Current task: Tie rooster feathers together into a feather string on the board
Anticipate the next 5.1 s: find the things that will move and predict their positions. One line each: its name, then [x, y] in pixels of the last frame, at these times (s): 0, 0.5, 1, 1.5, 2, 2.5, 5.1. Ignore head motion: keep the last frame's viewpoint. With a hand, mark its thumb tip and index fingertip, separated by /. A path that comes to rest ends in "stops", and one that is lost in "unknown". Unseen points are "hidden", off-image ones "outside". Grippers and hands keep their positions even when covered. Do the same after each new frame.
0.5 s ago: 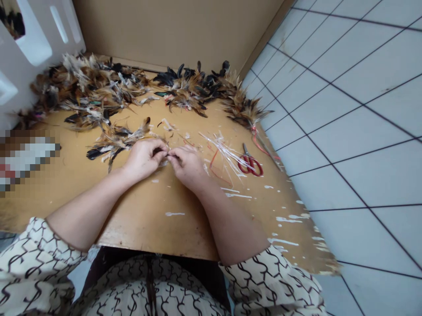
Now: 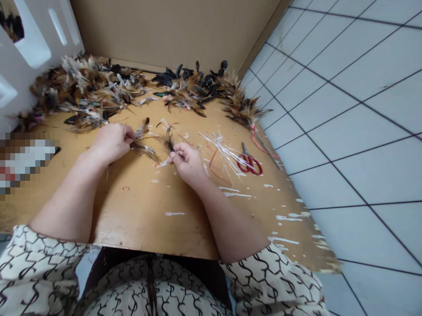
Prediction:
gathered bunch of brown feathers: [169, 144] [171, 144] [172, 143] [175, 144] [179, 146] stops
brown tuft with long black feather: [120, 140] [125, 141] [145, 148] [162, 155] [168, 161] stops
left hand: [128, 142]/[134, 141] [119, 148]/[122, 151] [135, 146]/[141, 146] [163, 148]/[156, 149] [167, 156]/[164, 154] [173, 158]/[165, 160] [168, 157]/[162, 157]

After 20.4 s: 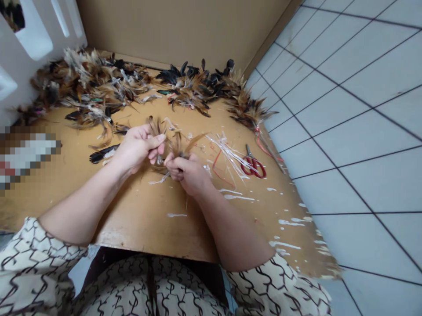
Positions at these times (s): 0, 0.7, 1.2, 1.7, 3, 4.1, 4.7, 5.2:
fan-shaped golden feather tuft: [158, 140] [159, 162] [159, 162] [159, 162] hidden hidden hidden hidden
black and brown feather tuft: [121, 129] [124, 131] [126, 132] [125, 132] [154, 165] [161, 164] [168, 163] [166, 163]
left hand: [168, 133]/[148, 139] [138, 137]/[136, 139] [123, 141]/[122, 143] [125, 136]/[127, 134] [159, 158]/[154, 157] [163, 161]/[161, 165] [166, 164]/[159, 167] [177, 158]/[159, 161]
right hand: [168, 163]/[174, 167] [170, 159]/[177, 164] [168, 160]/[178, 167] [166, 161]/[177, 168] [163, 158]/[168, 159] [167, 160]/[170, 160] [173, 161]/[177, 164] [167, 160]/[171, 157]

